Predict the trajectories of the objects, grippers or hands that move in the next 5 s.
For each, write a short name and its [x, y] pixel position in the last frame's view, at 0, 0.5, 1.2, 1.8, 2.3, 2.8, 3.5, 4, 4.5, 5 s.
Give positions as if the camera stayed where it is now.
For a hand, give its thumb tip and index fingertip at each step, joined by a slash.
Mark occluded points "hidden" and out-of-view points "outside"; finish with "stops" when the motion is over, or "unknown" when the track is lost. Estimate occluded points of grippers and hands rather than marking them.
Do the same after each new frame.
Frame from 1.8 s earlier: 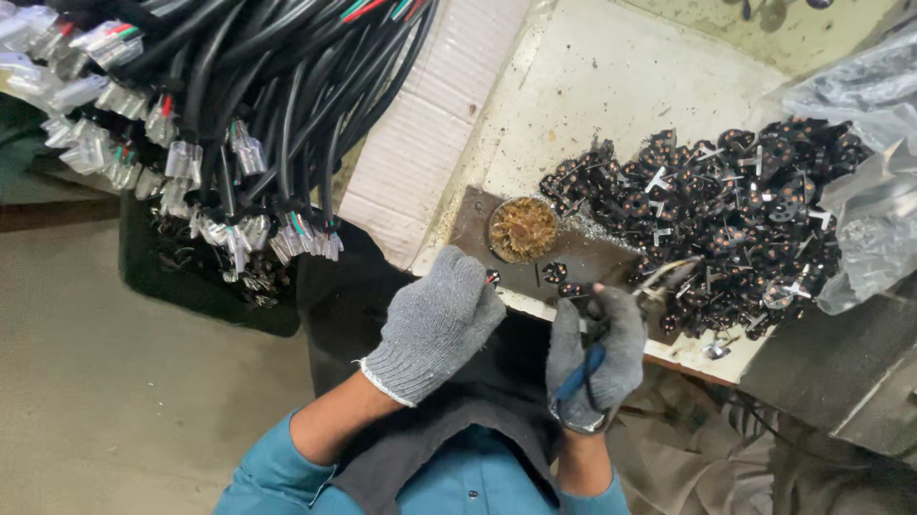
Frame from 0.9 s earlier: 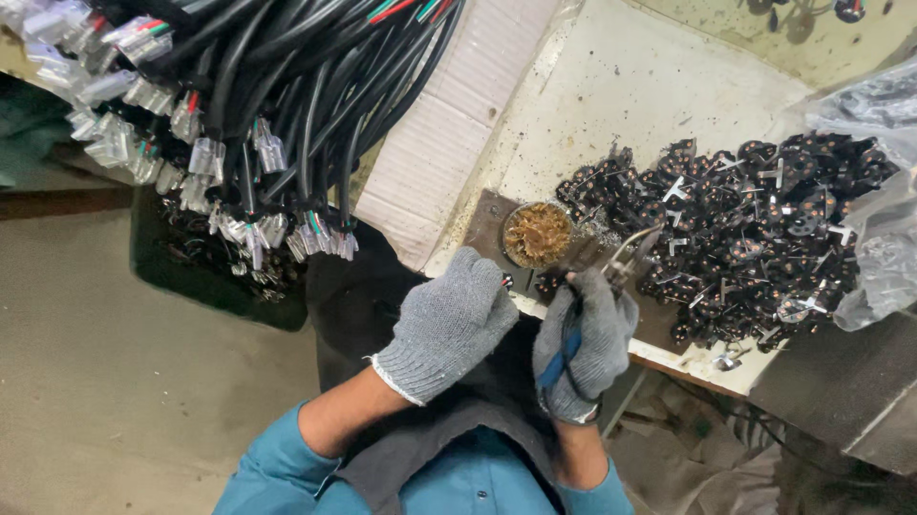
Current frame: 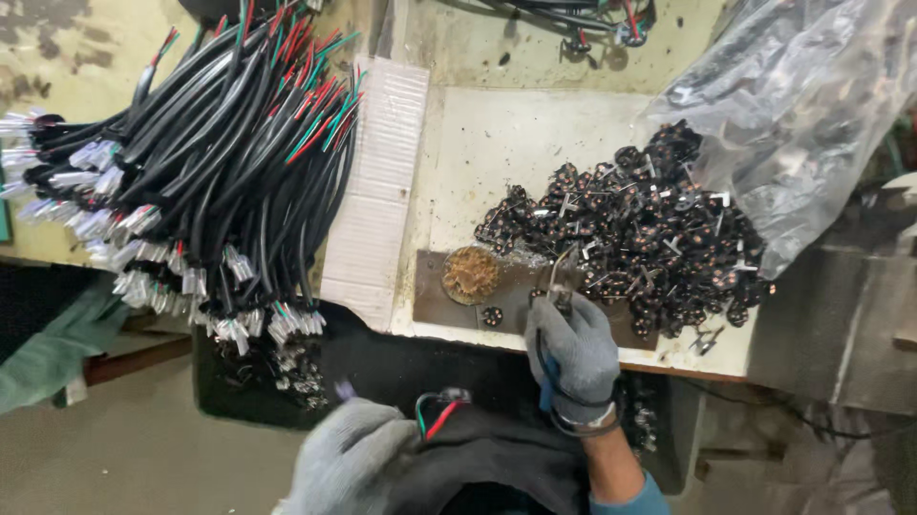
blue-handled soldering iron: [550, 329] [571, 322] [567, 341] [576, 365] [674, 357] [584, 360] [584, 363] [571, 357] [601, 388] [570, 399]
black cable with colored wires: hidden hidden hidden [498, 390] [493, 375] [489, 380] [504, 386] [452, 321] [479, 348] [484, 348]
right hand: [536, 313]/[542, 298] [550, 311]/[557, 297] [542, 333]/[540, 316] [536, 376]/[545, 351] [567, 368]/[603, 348] [535, 374]/[566, 331] [537, 372]/[569, 332] [551, 338]/[559, 322] [585, 385]/[586, 352] [552, 390]/[563, 368]

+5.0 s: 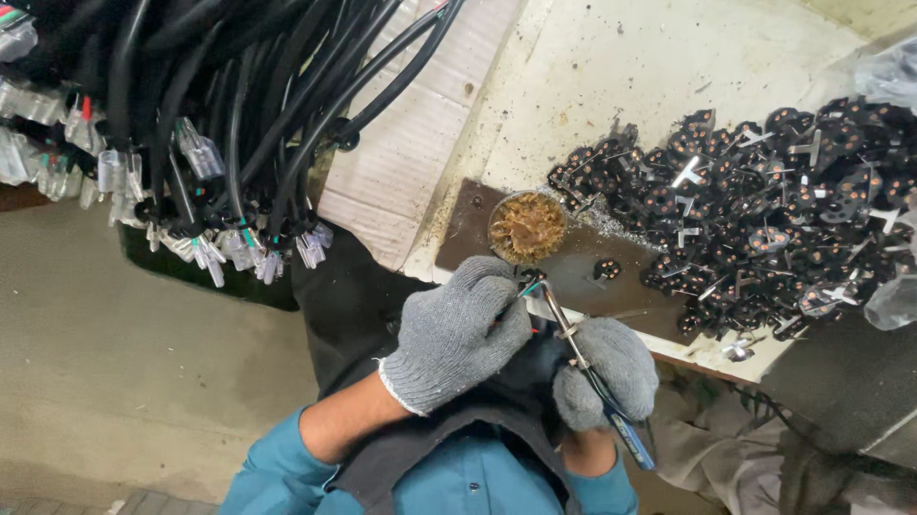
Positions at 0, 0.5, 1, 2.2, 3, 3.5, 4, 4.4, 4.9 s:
blue-handled soldering iron: [587, 372] [590, 364] [603, 366] [586, 371] [758, 443] [701, 425] [614, 303] [701, 370] [644, 346]
small round black switch plate: [606, 269] [606, 269] [606, 269] [606, 269] [606, 269] [606, 269] [598, 256] [610, 247] [610, 247]
left hand: [526, 311]/[514, 296] [531, 303]/[518, 291] [539, 310]/[516, 293] [543, 311]/[518, 296] [531, 294]/[515, 288] [532, 293]/[513, 292] [533, 292]/[515, 289] [532, 292]/[513, 291] [529, 304]/[511, 302]
right hand: [574, 363]/[583, 333] [568, 355]/[578, 328] [582, 362]/[588, 331] [571, 358]/[577, 334] [676, 395]/[697, 354] [654, 381]/[684, 348] [611, 280]/[619, 258] [646, 319]/[678, 301] [622, 319]/[626, 304]

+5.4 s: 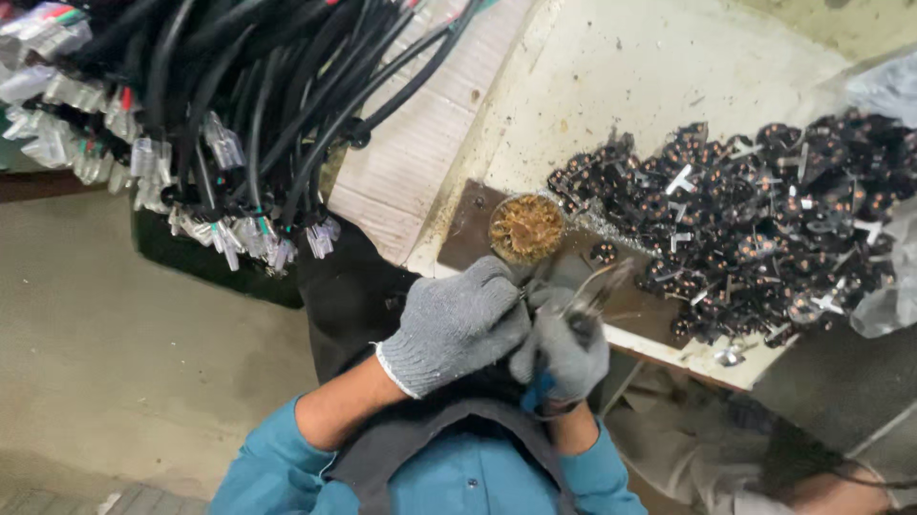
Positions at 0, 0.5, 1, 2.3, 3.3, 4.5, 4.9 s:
blue-handled soldering iron: [566, 332] [639, 349] [631, 364] [553, 335] [549, 321] [551, 374] [535, 364]
black cable with colored wires: [510, 306] [502, 303] [507, 328] [487, 303] [486, 291] stops
small round black switch plate: [524, 292] [527, 285] [529, 300] [503, 300] [507, 277] stops
left hand: [526, 318]/[508, 309] [522, 314]/[506, 298] [512, 354]/[510, 332] [490, 306]/[479, 302] [506, 303]/[486, 285] stops
right hand: [565, 304]/[564, 290] [597, 330]/[587, 322] [558, 346]/[597, 340] [518, 322]/[548, 303] [515, 292]/[528, 294] [539, 353]/[544, 340] [531, 340]/[528, 333]

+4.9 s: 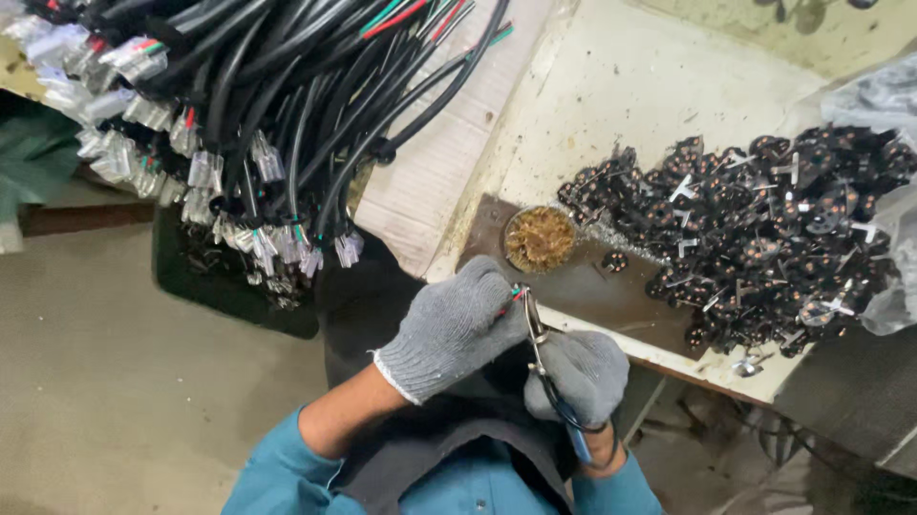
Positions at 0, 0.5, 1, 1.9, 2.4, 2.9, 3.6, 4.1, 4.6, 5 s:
blue-handled soldering iron: [550, 379] [591, 381] [562, 390] [554, 385] [681, 432] [633, 353] [659, 337] [637, 311] [589, 327] [606, 317]
small round black switch plate: [613, 262] [613, 262] [613, 262] [613, 262] [613, 262] [613, 262] [613, 262] [613, 262] [558, 297] [549, 289]
right hand: [545, 356]/[542, 349] [576, 373]/[580, 347] [552, 369]/[558, 356] [547, 369]/[546, 352] [661, 419]/[684, 383] [624, 306]/[625, 287] [649, 273]/[655, 272] [601, 291]/[640, 287] [557, 308]/[584, 288] [590, 296]/[599, 281]

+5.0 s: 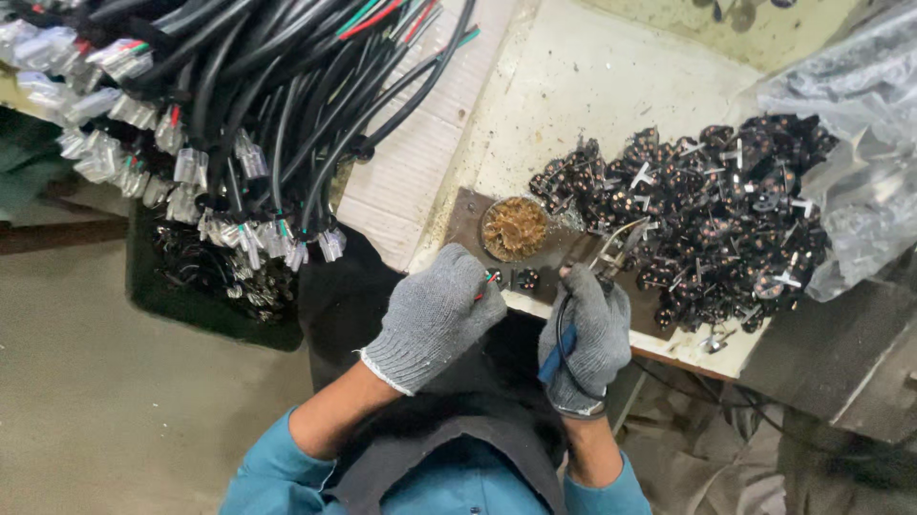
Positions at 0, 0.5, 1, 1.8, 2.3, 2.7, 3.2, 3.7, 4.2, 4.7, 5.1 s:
blue-handled soldering iron: [580, 303] [571, 310] [553, 300] [607, 327] [677, 338] [637, 327] [598, 327] [592, 327] [623, 353] [573, 337] [590, 370]
black cable with colored wires: [481, 290] [410, 364] hidden hidden hidden hidden hidden hidden hidden hidden hidden
black cable with colored wires: hidden hidden hidden hidden [468, 333] [495, 327] [488, 346] [492, 356] [487, 317] [477, 297] [499, 304]
small round black switch plate: [493, 278] [448, 315] hidden hidden hidden hidden hidden hidden hidden hidden hidden
left hand: [497, 293]/[474, 286] [412, 360]/[431, 336] unknown
right hand: [564, 285]/[572, 270] [553, 290]/[556, 275] [539, 285]/[542, 258] [573, 283]/[590, 263] [543, 323]/[567, 306] [563, 320]/[617, 297] [538, 338]/[586, 293] [536, 342]/[587, 293] [570, 318]/[627, 312] [535, 314]/[549, 296] [581, 363]/[578, 339]

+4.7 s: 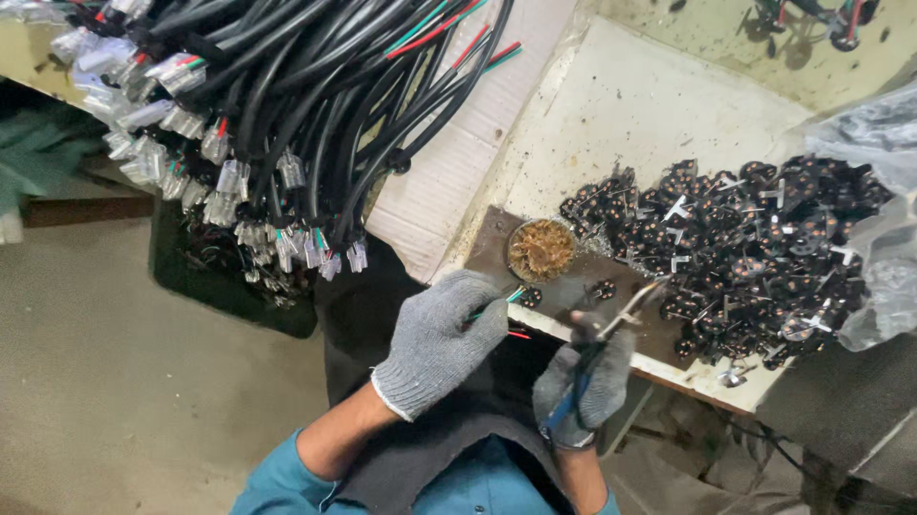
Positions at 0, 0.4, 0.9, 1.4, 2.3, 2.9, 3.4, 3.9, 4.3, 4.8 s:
blue-handled soldering iron: [590, 358] [604, 391] [583, 395] [592, 392] [603, 388] [586, 389] [608, 362] [657, 365] [686, 417] [634, 363]
black cable with colored wires: [499, 312] [519, 320] [520, 322] [512, 323] [518, 319] [520, 313] stops
left hand: [511, 310]/[501, 296] [523, 325]/[514, 311] [527, 329]/[513, 314] [531, 326]/[511, 319] [535, 333]/[519, 318] [535, 327]/[512, 316] [536, 315]/[513, 308] [534, 312]/[515, 309] [531, 316]/[510, 313] [532, 322]/[512, 316]
right hand: [553, 331]/[569, 315] [595, 383]/[593, 358] [568, 377]/[573, 361] [583, 371]/[578, 355] [593, 373]/[591, 350] [569, 367]/[567, 355] [590, 357]/[583, 336] [656, 369]/[668, 344] [626, 359]/[649, 338] [636, 358]/[641, 329]

